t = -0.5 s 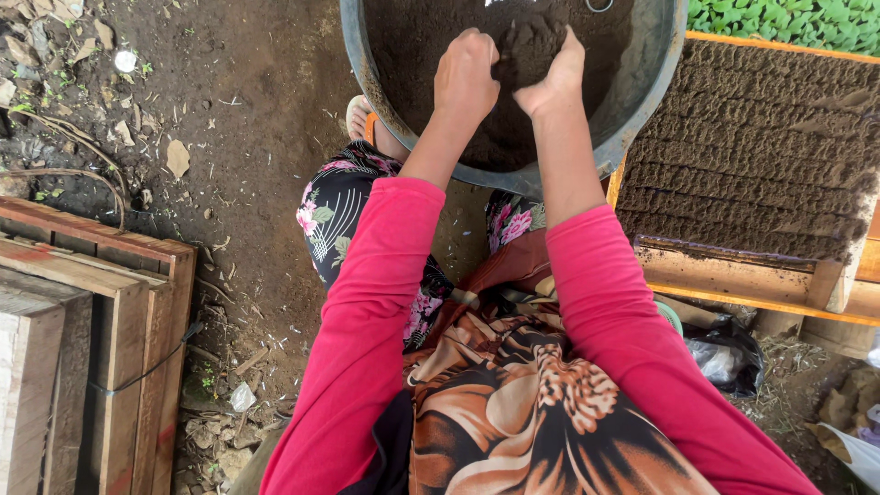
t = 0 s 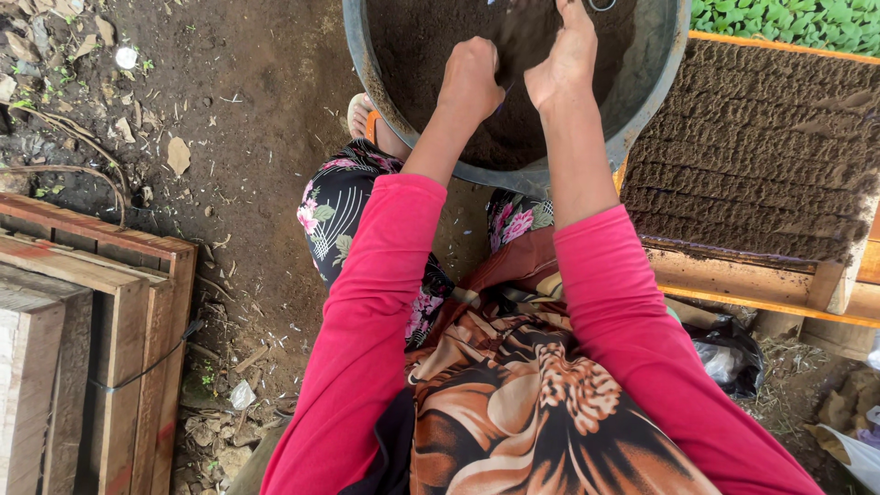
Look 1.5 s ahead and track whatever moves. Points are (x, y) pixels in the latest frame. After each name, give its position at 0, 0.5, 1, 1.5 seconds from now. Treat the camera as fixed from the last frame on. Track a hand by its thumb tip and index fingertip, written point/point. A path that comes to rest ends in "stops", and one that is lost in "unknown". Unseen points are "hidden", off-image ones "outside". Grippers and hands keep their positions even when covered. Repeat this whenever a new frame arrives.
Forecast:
small purple plastic seedling bag: hidden (503, 86) (529, 89) (621, 113)
left hand: (499, 88)/(487, 82) (486, 87)/(494, 75) (528, 115)/(518, 94) (550, 115)/(567, 56)
right hand: outside (514, 98)/(506, 98) (558, 89)/(553, 85) (616, 127)/(631, 120)

